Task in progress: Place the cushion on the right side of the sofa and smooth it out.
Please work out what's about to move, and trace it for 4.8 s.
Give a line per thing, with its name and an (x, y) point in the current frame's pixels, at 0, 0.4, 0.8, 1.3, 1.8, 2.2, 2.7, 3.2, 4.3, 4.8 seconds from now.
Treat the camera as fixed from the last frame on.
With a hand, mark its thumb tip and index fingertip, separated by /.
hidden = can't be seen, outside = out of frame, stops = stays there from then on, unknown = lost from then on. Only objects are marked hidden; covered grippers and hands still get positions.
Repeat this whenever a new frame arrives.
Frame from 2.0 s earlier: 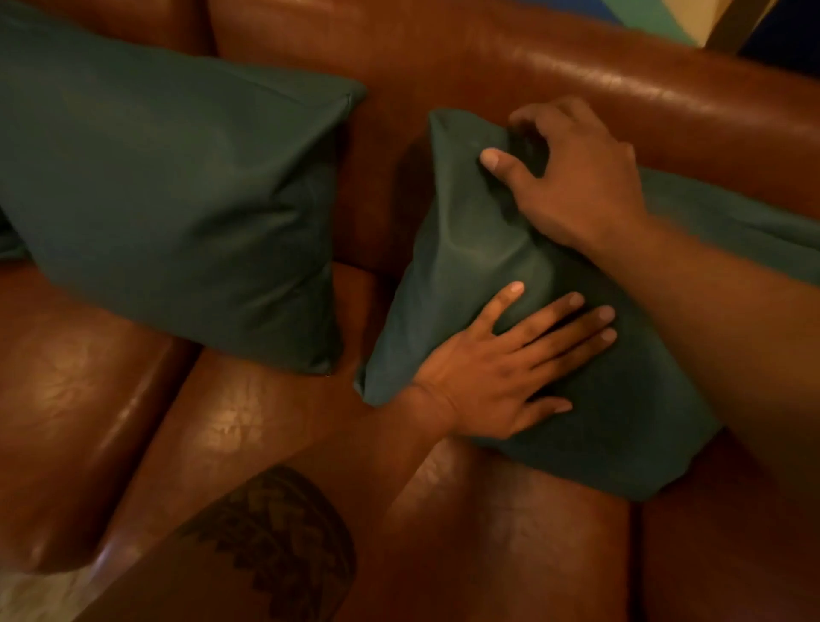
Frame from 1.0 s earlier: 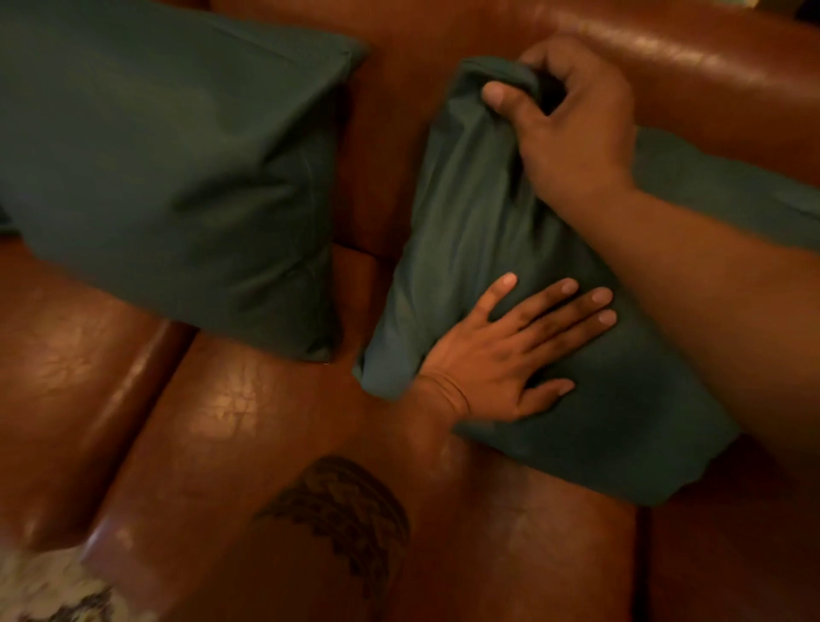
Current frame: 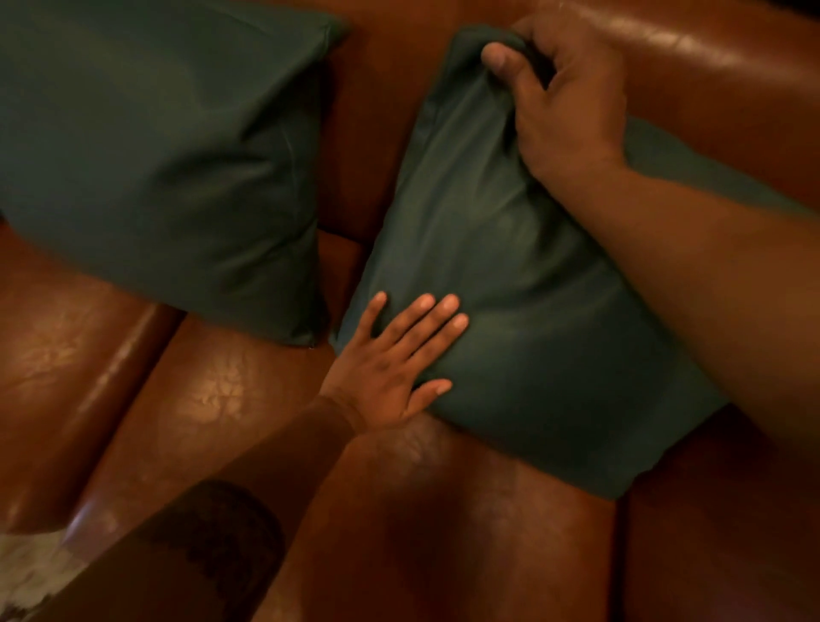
dark green cushion: (557, 276) (560, 286) (565, 292) (587, 294) (622, 283) (608, 285) (596, 288) (593, 280) (573, 305) (566, 298)
left hand: (445, 377)/(454, 314) (462, 385)/(463, 311) (484, 404)/(486, 323) (554, 371)/(567, 275) (595, 372)/(634, 248) (596, 342)/(639, 227) (593, 299)/(657, 233) (703, 365)/(787, 340) (493, 55)/(413, 78) (425, 49)/(414, 84)
right hand: (498, 36)/(505, 56) (500, 37)/(506, 60) (506, 35)/(510, 57) (523, 30)/(520, 41) (714, 205)/(769, 165) (678, 240)/(765, 206) (636, 322)/(737, 318) (629, 384)/(703, 389) outside outside

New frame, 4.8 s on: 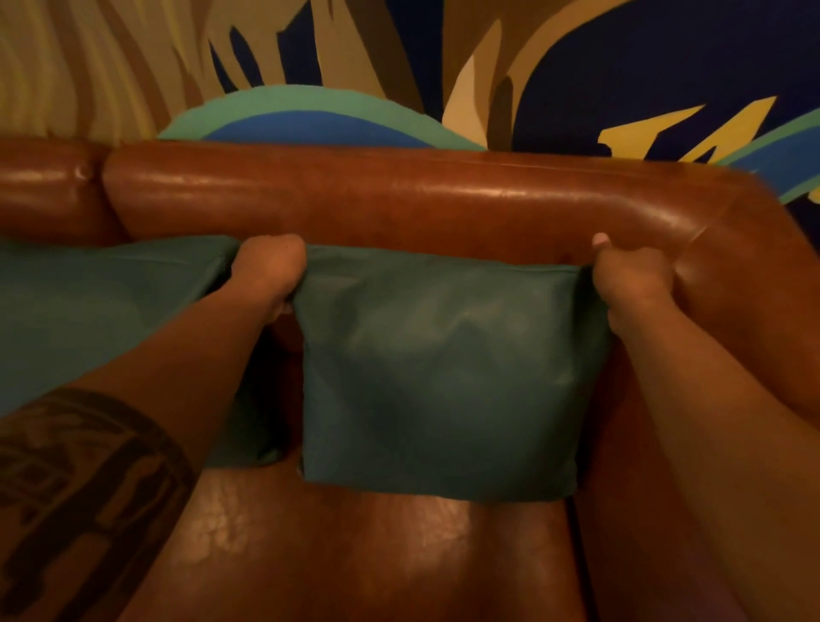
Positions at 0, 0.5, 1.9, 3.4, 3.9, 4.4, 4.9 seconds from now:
dark green cushion: (448, 372) (451, 369) (463, 360) stops
left hand: (295, 242)/(298, 255) (289, 239)/(285, 262) (438, 415)/(451, 351) (370, 346)/(300, 326) (356, 347)/(314, 325) (328, 230)/(327, 267) (298, 251)/(289, 279)
right hand: (602, 235)/(615, 255) (613, 233)/(619, 265) (492, 408)/(508, 339) (562, 335)/(613, 336) (574, 336)/(587, 332) (655, 244)/(621, 281) (622, 244)/(622, 260)

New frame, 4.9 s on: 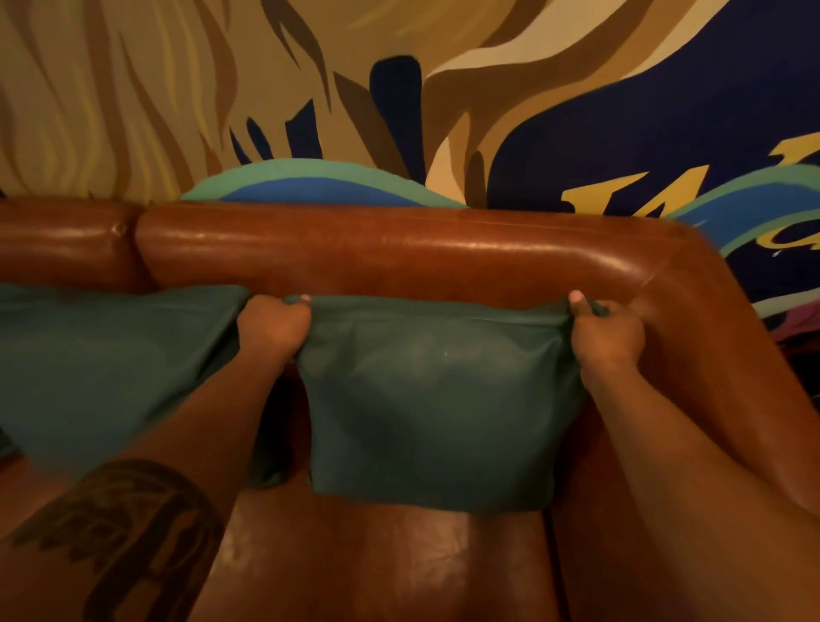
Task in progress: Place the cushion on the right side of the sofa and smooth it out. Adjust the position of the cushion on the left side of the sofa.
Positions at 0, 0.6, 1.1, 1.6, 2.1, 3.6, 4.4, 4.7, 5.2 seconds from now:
left hand: (300, 299)/(292, 322) (300, 288)/(285, 295) (381, 336)/(362, 303) (311, 287)/(309, 283) (369, 465)/(331, 392) (396, 434)/(356, 393) (354, 297)/(297, 252) (248, 117)/(216, 50) outside
right hand: (578, 292)/(580, 305) (597, 291)/(607, 297) (532, 327)/(552, 313) (589, 317)/(585, 306) (496, 490)/(542, 415) (515, 455)/(557, 405) (530, 294)/(624, 235) (534, 59)/outside unknown

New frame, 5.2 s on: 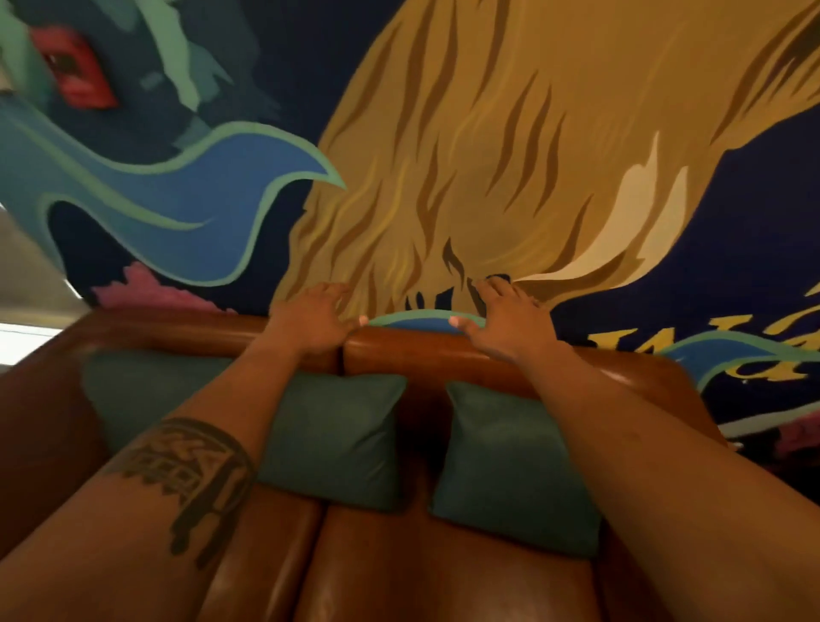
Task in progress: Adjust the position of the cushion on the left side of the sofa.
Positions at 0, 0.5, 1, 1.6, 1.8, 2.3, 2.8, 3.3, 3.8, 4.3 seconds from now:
left hand: (367, 316)/(347, 282) (248, 362)/(245, 349) (283, 430)/(262, 407) (287, 414)/(280, 402) (288, 418)/(283, 406) (281, 410)/(275, 393) (277, 431)/(274, 412) (293, 449)/(277, 416) (282, 435)/(267, 403) (278, 429)/(266, 400)
right hand: (451, 313)/(478, 280) (329, 349)/(370, 319) (341, 453)/(404, 429) (347, 440)/(389, 427) (356, 439)/(393, 427) (349, 463)/(385, 431) (346, 457)/(391, 429) (346, 465)/(390, 436) (338, 443)/(388, 419) (354, 425)/(405, 421)

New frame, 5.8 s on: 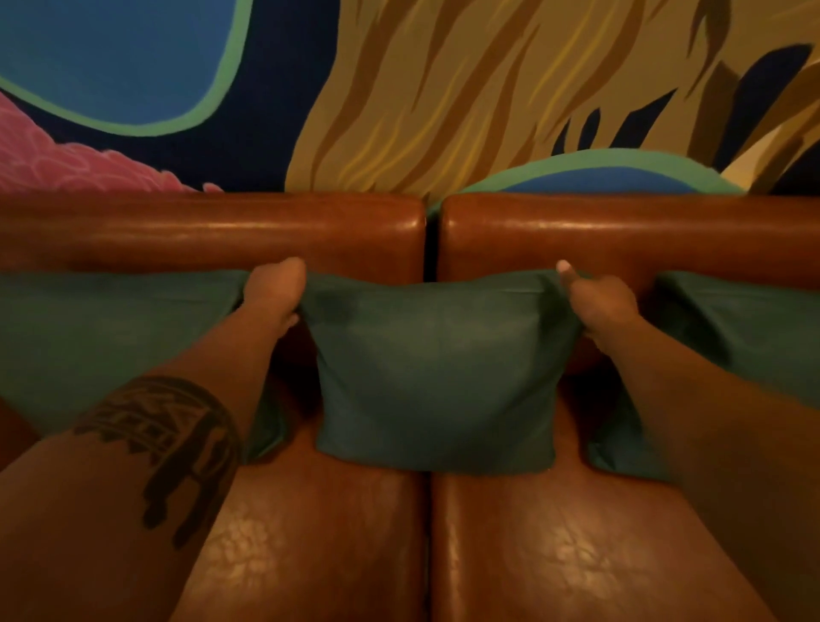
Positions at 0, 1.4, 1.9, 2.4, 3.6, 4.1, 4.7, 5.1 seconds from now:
dark green cushion: (115, 344) (115, 344) (115, 344) (115, 344) (115, 344) (135, 361) (149, 352) (165, 350)
left hand: (302, 268)/(303, 274) (340, 289)/(325, 279) (310, 264)/(305, 268) (247, 208)/(230, 189) outside outside outside (56, 412)/(63, 346)
right hand: (561, 264)/(579, 288) (540, 289)/(557, 287) (571, 278)/(578, 273) (438, 187)/(474, 164) outside (177, 253)/(243, 256) (213, 257)/(250, 268) (68, 366)/(87, 316)

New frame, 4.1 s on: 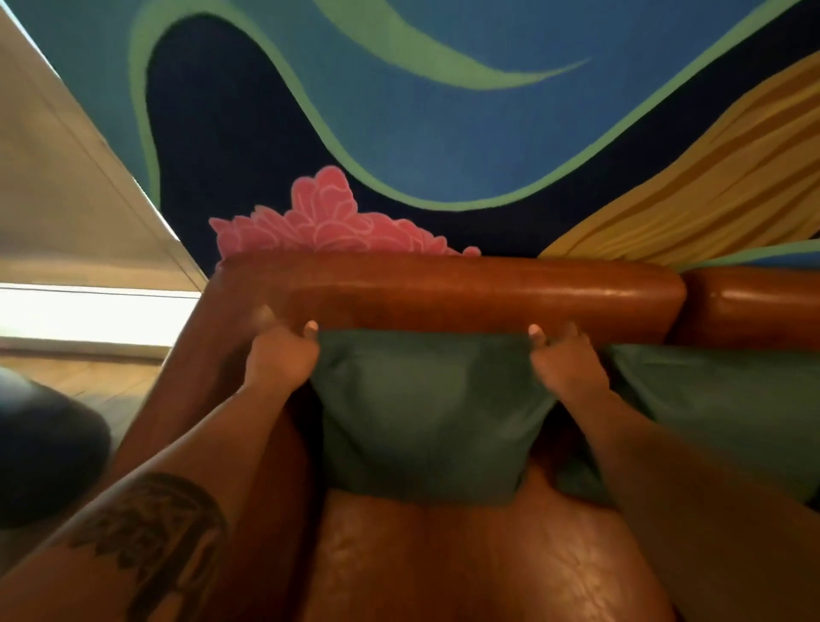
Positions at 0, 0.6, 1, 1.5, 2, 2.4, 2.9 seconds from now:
dark green cushion: (425, 410) (421, 399) (432, 398) (433, 397) (432, 390) (404, 395) (420, 390)
left hand: (311, 325)/(291, 328) (307, 323)/(286, 330) (423, 466)/(422, 406) (369, 426)/(286, 380) (376, 429)/(336, 390) (350, 432)/(316, 405) (361, 427)/(327, 388)
right hand: (533, 327)/(569, 327) (541, 326)/(563, 335) (424, 423)/(437, 378) (489, 416)/(568, 388) (472, 459)/(515, 399) (447, 456)/(488, 395) (454, 453)/(491, 405)

